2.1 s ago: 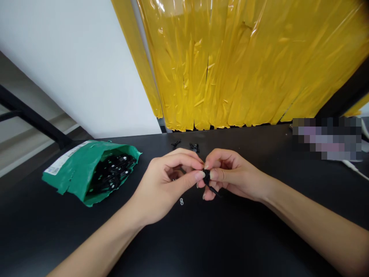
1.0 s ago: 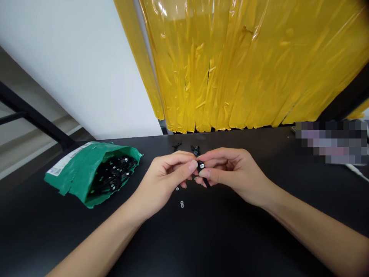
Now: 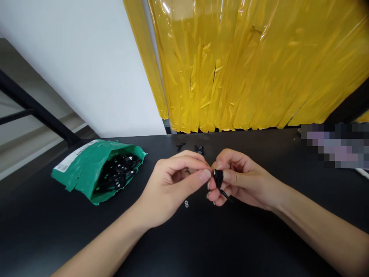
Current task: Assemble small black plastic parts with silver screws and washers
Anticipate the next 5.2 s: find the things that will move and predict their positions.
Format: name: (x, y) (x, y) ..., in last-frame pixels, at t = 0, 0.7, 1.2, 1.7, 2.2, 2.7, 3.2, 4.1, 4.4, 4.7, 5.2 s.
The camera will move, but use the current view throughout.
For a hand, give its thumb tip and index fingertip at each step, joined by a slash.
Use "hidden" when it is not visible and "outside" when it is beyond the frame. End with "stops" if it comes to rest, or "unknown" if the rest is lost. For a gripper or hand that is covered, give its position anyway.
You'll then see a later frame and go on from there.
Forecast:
black plastic hinged assembly with silver screw: (219, 179) (214, 177) (212, 177) (213, 174) (213, 173) (212, 172) (213, 169) (211, 170) (211, 171) (212, 173) (212, 174)
left hand: (211, 173)/(216, 179) (211, 171)/(211, 177) (218, 174)/(212, 175) (212, 166)/(209, 179) (216, 170)/(211, 168) (214, 166)/(211, 173) (213, 165)/(210, 167) (212, 164)/(210, 165) (213, 164)/(210, 176) (216, 168)/(210, 177) (215, 173)/(210, 168)
right hand: (221, 174)/(222, 171) (216, 171)/(213, 163) (213, 171)/(204, 165) (215, 169)/(212, 164) (215, 169)/(211, 163) (213, 168)/(212, 163) (215, 166)/(213, 161) (214, 167)/(212, 161) stops

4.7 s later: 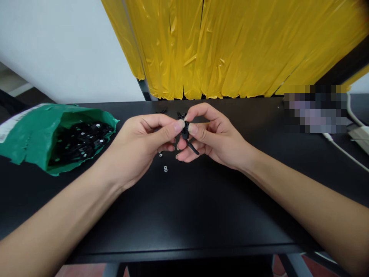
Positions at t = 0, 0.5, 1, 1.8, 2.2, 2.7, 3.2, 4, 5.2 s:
black plastic hinged assembly with silver screw: (186, 133) (186, 134) (188, 127) (187, 127) (181, 128) (182, 129) (181, 133) (182, 135) (185, 130)
left hand: (190, 127)/(184, 138) (188, 132)/(184, 128) (188, 120)/(187, 136) (181, 117)/(185, 122) (180, 118)/(183, 132) (185, 120)/(184, 131) (184, 126)/(185, 133) (187, 122)/(187, 138) (187, 120)/(188, 132)
right hand: (187, 127)/(187, 124) (187, 127)/(187, 124) (190, 122)/(190, 118) (188, 123)/(181, 112) (180, 130)/(174, 112) (183, 126)/(178, 117) (184, 128)/(184, 122) (182, 131)/(184, 125) (185, 131)/(189, 121)

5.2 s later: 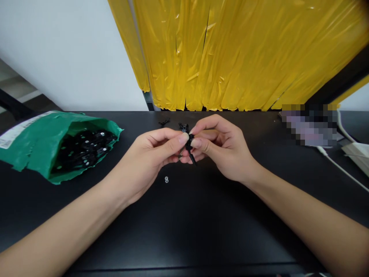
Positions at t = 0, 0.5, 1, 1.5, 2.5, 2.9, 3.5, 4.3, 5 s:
left hand: (192, 135)/(192, 145) (189, 139)/(189, 147) (191, 143)/(192, 142) (190, 139)/(189, 148) (188, 139)/(190, 130) (186, 147)/(190, 138) (180, 143)/(185, 135) (177, 144)/(180, 139) (177, 145)/(180, 140)
right hand: (190, 146)/(193, 136) (189, 146)/(192, 140) (191, 147)/(193, 143) (188, 149)/(191, 142) (191, 144)/(194, 135) (187, 150)/(185, 133) (185, 145)/(185, 137) (186, 143)/(178, 140) (185, 144)/(179, 142)

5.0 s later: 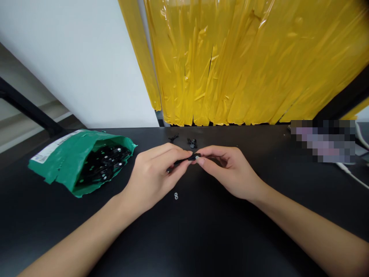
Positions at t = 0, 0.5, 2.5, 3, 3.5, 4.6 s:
black plastic hinged assembly with silver screw: (193, 157) (193, 158) (230, 190) (230, 190) (230, 190) hidden
small black plastic connector: (192, 142) (192, 142) (192, 142) (192, 142) (192, 142) (204, 137)

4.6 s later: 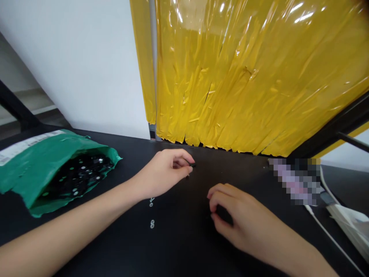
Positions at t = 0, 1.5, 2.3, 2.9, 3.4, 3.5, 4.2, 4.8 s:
small black plastic connector: (192, 165) (187, 203) (184, 202) (183, 194) (180, 187) (182, 188) (183, 200) (185, 200)
left hand: (193, 166)/(194, 166) (190, 212)/(191, 189) (177, 200)/(184, 206) (189, 205)/(184, 201) (181, 187)/(180, 179) (182, 191)/(176, 188) (186, 213)/(186, 206) (184, 212)/(190, 195)
right hand: (221, 215)/(213, 218) (194, 208)/(189, 209) (188, 204)/(187, 207) (189, 201)/(186, 198) (190, 199)/(188, 201) (191, 203)/(188, 202) (187, 205)/(183, 211) (186, 205)/(181, 206)

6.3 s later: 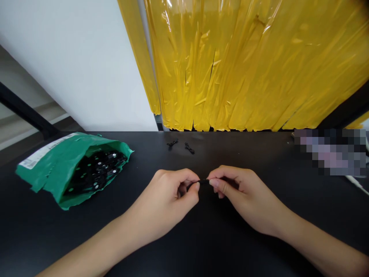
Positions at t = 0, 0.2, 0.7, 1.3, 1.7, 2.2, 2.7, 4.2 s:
small black plastic connector: (201, 182) (201, 181) (204, 187) (205, 187) (204, 180) (209, 179) (205, 181) (215, 201)
left hand: (197, 186)/(199, 195) (197, 184)/(199, 192) (201, 189)/(201, 200) (203, 186)/(205, 198) (208, 179)/(200, 170) (206, 176)/(211, 176) (208, 183)/(202, 174) (214, 221)/(224, 197)
right hand: (209, 182)/(205, 189) (210, 180)/(203, 187) (206, 187)/(208, 203) (207, 189)/(203, 202) (208, 183)/(217, 204) (211, 182)/(211, 200) (210, 186)/(212, 204) (221, 206)/(217, 208)

